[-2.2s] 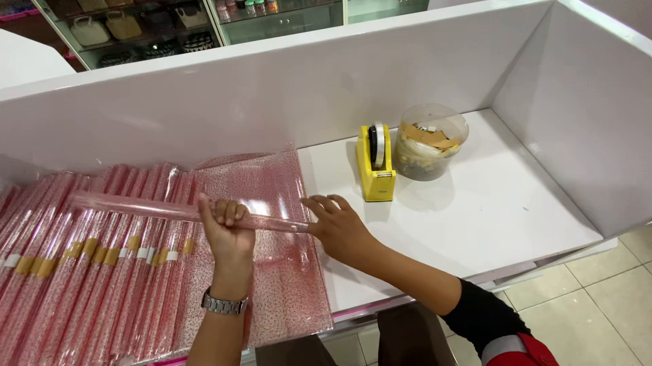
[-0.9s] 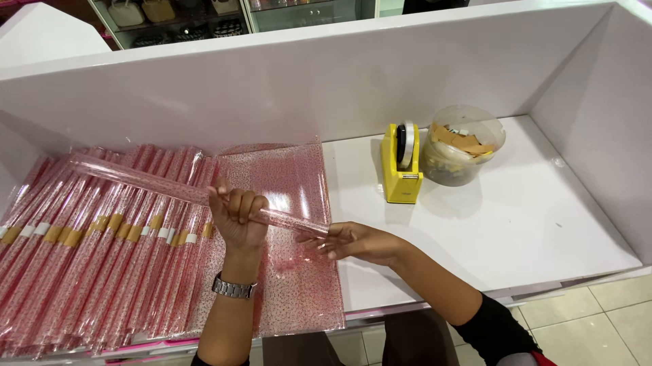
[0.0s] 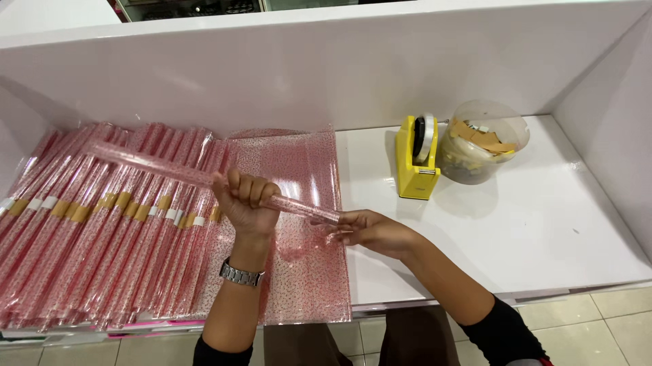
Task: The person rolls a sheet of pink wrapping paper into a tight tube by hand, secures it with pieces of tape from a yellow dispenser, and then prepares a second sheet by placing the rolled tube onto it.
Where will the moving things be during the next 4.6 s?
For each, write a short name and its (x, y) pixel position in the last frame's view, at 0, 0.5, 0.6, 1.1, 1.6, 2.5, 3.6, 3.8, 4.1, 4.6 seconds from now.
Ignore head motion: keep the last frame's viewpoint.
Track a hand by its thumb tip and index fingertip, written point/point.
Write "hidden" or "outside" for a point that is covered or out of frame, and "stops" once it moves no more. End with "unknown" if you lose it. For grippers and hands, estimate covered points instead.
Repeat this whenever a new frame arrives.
rolled pink wrapping paper tube: (216, 183) (219, 175) (208, 179) (236, 174) (311, 209) (253, 163) (224, 183) (208, 188) (223, 186) (222, 185)
left hand: (213, 175)/(233, 196) (233, 164)/(244, 183) (222, 167)/(239, 191) (231, 169)/(248, 174) (309, 193)/(295, 196) (259, 164)/(270, 160) (218, 169)/(237, 191) (196, 178)/(222, 200) (207, 170)/(229, 192) (209, 172)/(232, 195)
right hand: (341, 244)/(318, 221) (347, 225)/(323, 221) (343, 229)/(322, 207) (355, 213)/(333, 212) (352, 199)/(325, 207) (344, 203)/(343, 171) (339, 215)/(331, 220) (334, 254)/(320, 239) (347, 214)/(331, 205) (346, 222)/(328, 200)

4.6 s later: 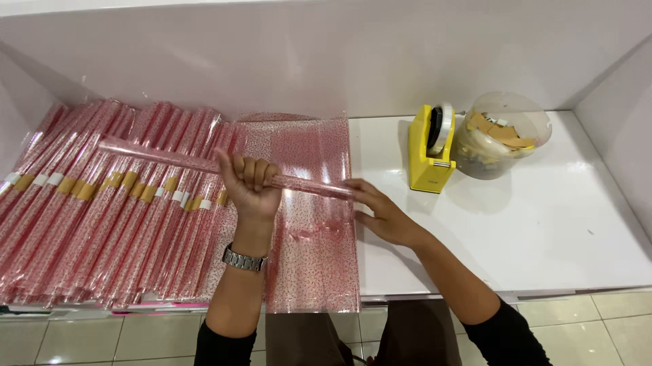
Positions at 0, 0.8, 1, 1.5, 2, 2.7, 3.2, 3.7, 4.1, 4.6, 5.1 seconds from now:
rolled pink wrapping paper tube: (228, 170) (228, 167) (227, 166) (232, 165) (284, 187) (308, 155) (227, 168) (218, 169) (222, 173) (221, 172) (210, 171)
left hand: (214, 155)/(238, 180) (218, 148)/(236, 174) (209, 153)/(232, 178) (215, 149)/(237, 175) (267, 169)/(290, 177) (284, 149)/(296, 142) (204, 164)/(228, 170) (202, 162)/(227, 173) (209, 167)/(230, 177) (207, 162)/(223, 176) (196, 158)/(219, 179)
right hand: (353, 213)/(336, 189) (356, 200)/(343, 204) (350, 226)/(342, 226) (350, 209)/(340, 216) (365, 174)/(336, 183) (355, 200)/(335, 173) (356, 184)/(348, 190) (367, 178)/(336, 201) (342, 212)/(338, 206) (365, 179)/(337, 187) (379, 172)/(337, 191)

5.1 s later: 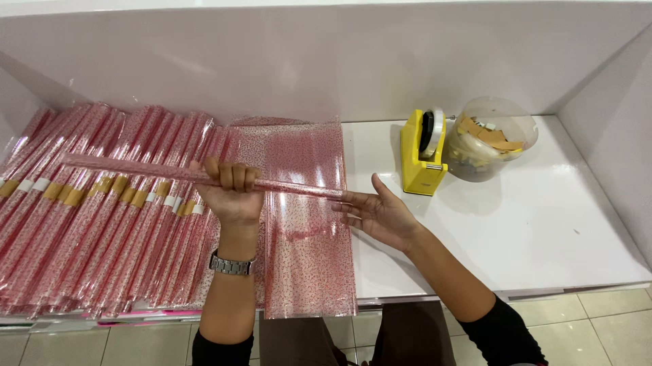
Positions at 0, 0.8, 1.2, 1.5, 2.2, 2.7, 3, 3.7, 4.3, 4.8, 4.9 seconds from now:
rolled pink wrapping paper tube: (206, 177) (198, 176) (279, 178) (284, 213) (259, 247) (213, 216) (248, 250) (233, 232) (217, 221) (261, 213) (265, 217)
left hand: (192, 164)/(215, 185) (167, 171)/(201, 183) (289, 170)/(268, 186) (281, 206)/(270, 207) (315, 275)/(285, 256) (298, 213)/(273, 229) (291, 261)/(271, 264) (289, 250)/(267, 249) (291, 210)/(271, 230) (310, 218)/(285, 227) (319, 227)/(291, 228)
right hand: (375, 178)/(334, 197) (337, 225)/(323, 198) (380, 198)/(382, 176) (401, 237)/(418, 241) (372, 288)/(371, 287) (370, 293)/(348, 274) (401, 261)/(360, 273) (387, 260)/(362, 265) (379, 318)/(356, 272) (350, 346)/(347, 313) (358, 329)/(353, 325)

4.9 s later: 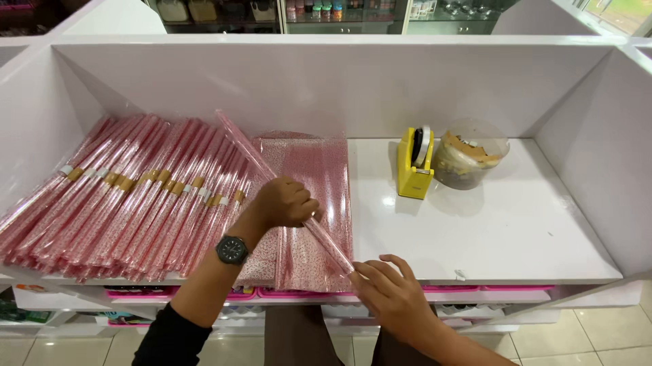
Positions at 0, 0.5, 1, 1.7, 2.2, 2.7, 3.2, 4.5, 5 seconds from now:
rolled pink wrapping paper tube: (285, 193) (295, 183) (257, 169) (255, 202) (256, 186) (258, 193) (315, 218) (320, 218) (320, 218)
left hand: (326, 207)/(304, 208) (317, 206)/(310, 201) (252, 147)/(266, 180) (242, 190)/(274, 220) (246, 175)/(268, 202) (241, 187)/(264, 188) (303, 205)/(320, 207) (314, 205)/(328, 197) (314, 207)/(323, 196)
right hand: (355, 281)/(351, 277) (371, 244)/(368, 245) (349, 223)/(341, 201) (370, 248)/(376, 250) (358, 278)/(355, 259) (377, 293)/(359, 277) (465, 145)/(462, 138) (476, 134)/(473, 120) (475, 132)/(478, 129)

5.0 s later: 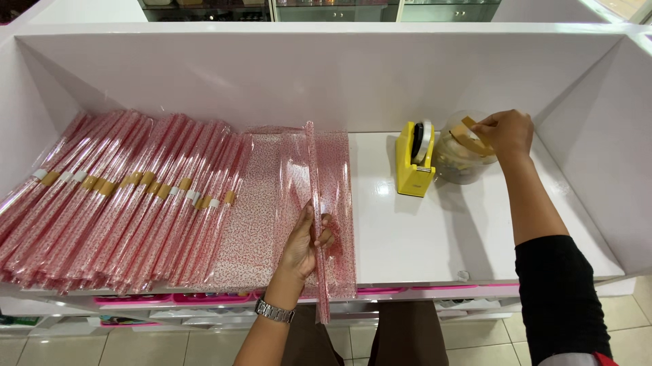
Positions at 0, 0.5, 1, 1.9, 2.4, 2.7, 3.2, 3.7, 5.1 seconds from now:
rolled pink wrapping paper tube: (317, 220) (315, 220) (322, 215) (339, 221) (344, 222) (348, 226) (351, 225) (354, 227) (356, 226)
brown paper strip: (474, 126) (478, 124) (374, 192) (342, 232) (346, 237) (345, 240) (348, 239) (351, 242) (350, 245)
left hand: (310, 208)/(319, 196) (308, 209)/(316, 198) (318, 216)/(314, 198) (335, 236)/(329, 210) (340, 240)/(336, 214) (346, 242)/(344, 218) (342, 253)/(342, 235) (344, 253)/(341, 245) (347, 252)/(339, 244)
right hand: (476, 126)/(480, 124) (483, 125)/(479, 114) (383, 195)/(377, 169) (343, 233)/(351, 191) (346, 239)/(361, 190) (345, 239)/(360, 194) (349, 237)/(366, 192) (354, 246)/(371, 192) (355, 244)/(383, 190)

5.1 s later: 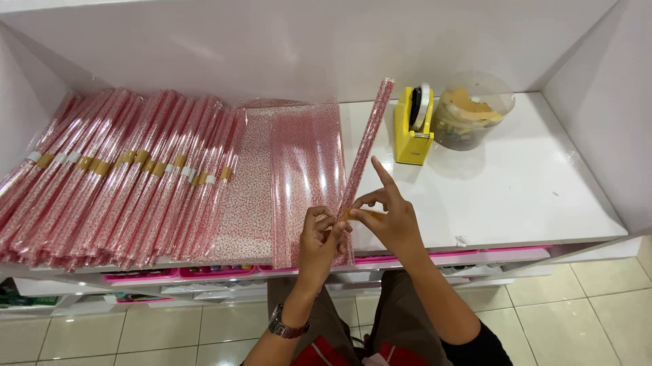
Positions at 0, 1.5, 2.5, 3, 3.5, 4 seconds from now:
rolled pink wrapping paper tube: (350, 195) (354, 193) (342, 208) (309, 193) stops
brown paper strip: (344, 215) (344, 217) (342, 220) (311, 198) stops
left hand: (342, 222)/(334, 214) (348, 227)/(340, 224) (337, 226)/(341, 225) (310, 205)/(309, 206) stops
right hand: (349, 213)/(377, 157) (350, 216)/(358, 170) (369, 198)/(367, 163) (426, 122)/(433, 128) (423, 121)/(432, 130) (423, 134)/(426, 136)

